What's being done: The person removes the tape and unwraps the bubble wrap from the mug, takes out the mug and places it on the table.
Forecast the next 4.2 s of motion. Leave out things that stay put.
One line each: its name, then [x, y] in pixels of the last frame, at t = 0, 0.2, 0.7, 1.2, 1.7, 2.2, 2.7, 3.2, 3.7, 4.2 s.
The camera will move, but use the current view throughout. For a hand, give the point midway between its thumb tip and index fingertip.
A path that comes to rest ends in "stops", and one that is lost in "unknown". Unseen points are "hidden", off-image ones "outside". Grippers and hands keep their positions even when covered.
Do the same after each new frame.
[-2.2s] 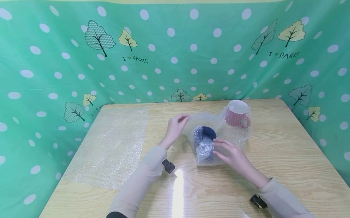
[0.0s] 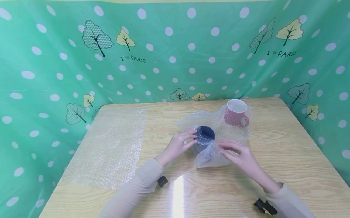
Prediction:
clear bubble wrap sheet: [214, 139] [214, 139] [216, 145] [216, 146] [216, 146] [216, 146] [215, 147] [213, 148] [211, 149] [206, 151]
right hand: [218, 150] [223, 154] [226, 182] [225, 180] [223, 159] [220, 158] [217, 158] stops

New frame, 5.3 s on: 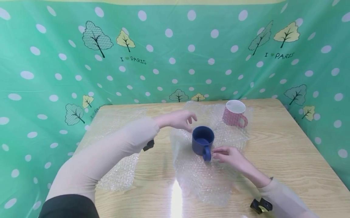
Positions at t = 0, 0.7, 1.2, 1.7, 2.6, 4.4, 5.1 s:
dark blue mug: [203, 141] [203, 141] [203, 141] [203, 140] [238, 128] [264, 137] [261, 138]
left hand: [193, 127] [199, 134] [199, 136] [199, 136] [236, 121] [262, 132] [259, 133]
right hand: [212, 154] [207, 156] [205, 157] [206, 157] [243, 149] [277, 154] [274, 154]

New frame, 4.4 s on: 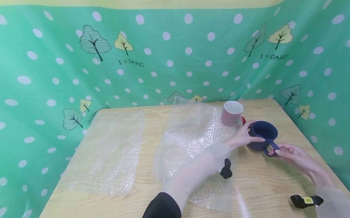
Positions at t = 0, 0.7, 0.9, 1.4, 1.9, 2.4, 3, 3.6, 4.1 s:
clear bubble wrap sheet: [197, 151] [197, 151] [197, 151] [197, 151] [197, 151] [197, 151] [197, 151] [192, 160] hidden
left hand: [260, 131] [257, 133] [258, 133] [251, 130] [232, 124] [187, 123] [159, 134] [154, 141] unknown
right hand: [275, 153] [272, 153] [272, 153] [274, 147] [259, 137] [238, 141] [231, 147] [227, 149] unknown

